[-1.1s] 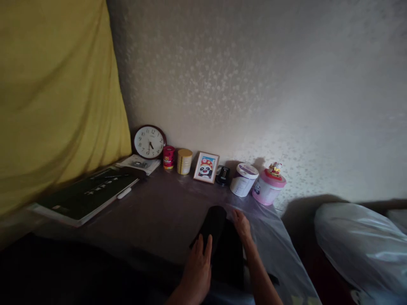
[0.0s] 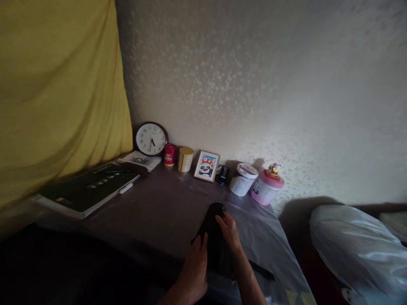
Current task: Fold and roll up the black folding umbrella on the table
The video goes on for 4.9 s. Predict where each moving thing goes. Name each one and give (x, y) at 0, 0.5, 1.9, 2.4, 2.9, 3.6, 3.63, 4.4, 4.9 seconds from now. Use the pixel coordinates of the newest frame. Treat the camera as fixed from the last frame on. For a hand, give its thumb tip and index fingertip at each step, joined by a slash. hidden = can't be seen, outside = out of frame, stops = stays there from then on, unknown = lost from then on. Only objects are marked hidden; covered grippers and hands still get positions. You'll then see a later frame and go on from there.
left hand: (200, 278)/(205, 236) (197, 273)/(203, 241) (207, 258)/(210, 232) (206, 263)/(209, 233) (198, 268)/(206, 231) (194, 271)/(204, 231) (194, 272)/(204, 231) (192, 267)/(198, 231) (197, 267)/(211, 238)
right hand: (217, 215)/(216, 214) (208, 218)/(205, 224) (210, 211)/(204, 214) (218, 218)/(213, 213) (243, 231)/(238, 230) (222, 220)/(221, 218) (221, 220)/(220, 217) (206, 218)/(203, 220) (205, 218)/(202, 220)

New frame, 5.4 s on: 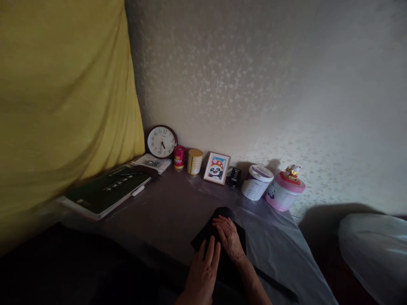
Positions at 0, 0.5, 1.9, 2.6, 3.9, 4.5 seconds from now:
left hand: (203, 289)/(219, 245) (202, 279)/(217, 240) (207, 279)/(205, 238) (204, 282)/(208, 240) (208, 268)/(215, 253) (207, 273)/(211, 240)
right hand: (219, 227)/(212, 226) (232, 220)/(228, 214) unknown

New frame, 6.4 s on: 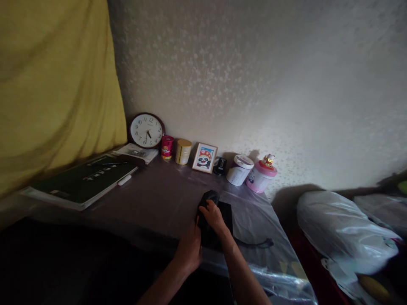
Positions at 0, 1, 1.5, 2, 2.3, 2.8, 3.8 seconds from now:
right hand: (201, 207)/(204, 201) (200, 212)/(195, 215) (205, 198)/(201, 203) (235, 203)/(230, 205) (231, 212)/(227, 214) (218, 211)/(217, 208) (202, 209)/(198, 207)

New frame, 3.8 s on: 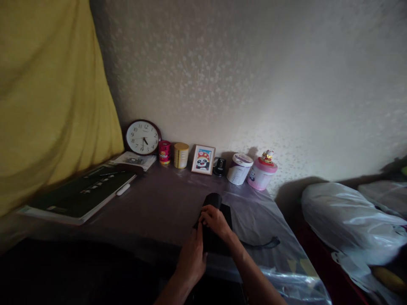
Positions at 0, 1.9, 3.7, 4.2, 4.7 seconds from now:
black folding umbrella: (211, 225) (210, 228) (223, 214) (223, 218) (221, 219)
left hand: (202, 253)/(202, 221) (207, 272)/(204, 249) (217, 257)/(209, 224) (216, 258)/(213, 225) (222, 260)/(219, 233)
right hand: (203, 213)/(199, 211) (214, 207)/(222, 202) (226, 204)/(227, 199) (224, 203)/(224, 201) (226, 203)/(221, 205)

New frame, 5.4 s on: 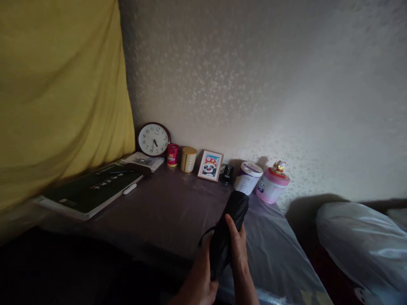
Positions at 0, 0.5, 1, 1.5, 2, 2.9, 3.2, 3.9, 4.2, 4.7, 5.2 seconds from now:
black folding umbrella: (227, 234) (228, 236) (224, 240) (220, 237) (213, 241) (210, 240) (210, 241) (207, 241) (207, 241) (210, 241) (204, 241)
left hand: (217, 277)/(214, 231) (221, 281)/(215, 236) (228, 270)/(222, 244) (221, 263)/(206, 227) (205, 263)/(209, 232) (203, 265)/(213, 243) (203, 264)/(208, 239) (196, 271)/(199, 236) (193, 278)/(202, 238) (189, 274)/(203, 240) (192, 260)/(193, 233)
right hand: (229, 217)/(229, 214) (231, 218)/(227, 217) (230, 220)/(219, 226) (223, 221)/(218, 222) (219, 230)/(221, 221) (218, 236)/(218, 235) (211, 231)/(209, 229) (210, 225)/(203, 221) (209, 228)/(204, 222) (244, 244)/(241, 239) (246, 246)/(242, 242)

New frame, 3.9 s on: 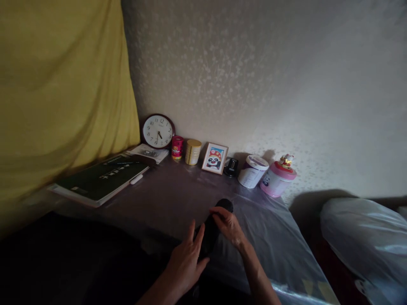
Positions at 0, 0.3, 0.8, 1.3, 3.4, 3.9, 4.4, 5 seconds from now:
black folding umbrella: (212, 230) (212, 231) (214, 230) (209, 230) (231, 223) (219, 215) (225, 226) (231, 233)
left hand: (201, 257)/(204, 225) (198, 263)/(207, 228) (195, 259)/(207, 230) (197, 248)/(198, 223) (205, 251)/(194, 254) (208, 242)/(210, 232) (202, 245)/(209, 221) (206, 254)/(209, 223)
right hand: (214, 216)/(208, 211) (214, 219)/(209, 213) (248, 235)/(244, 230) (250, 237)/(245, 233) unknown

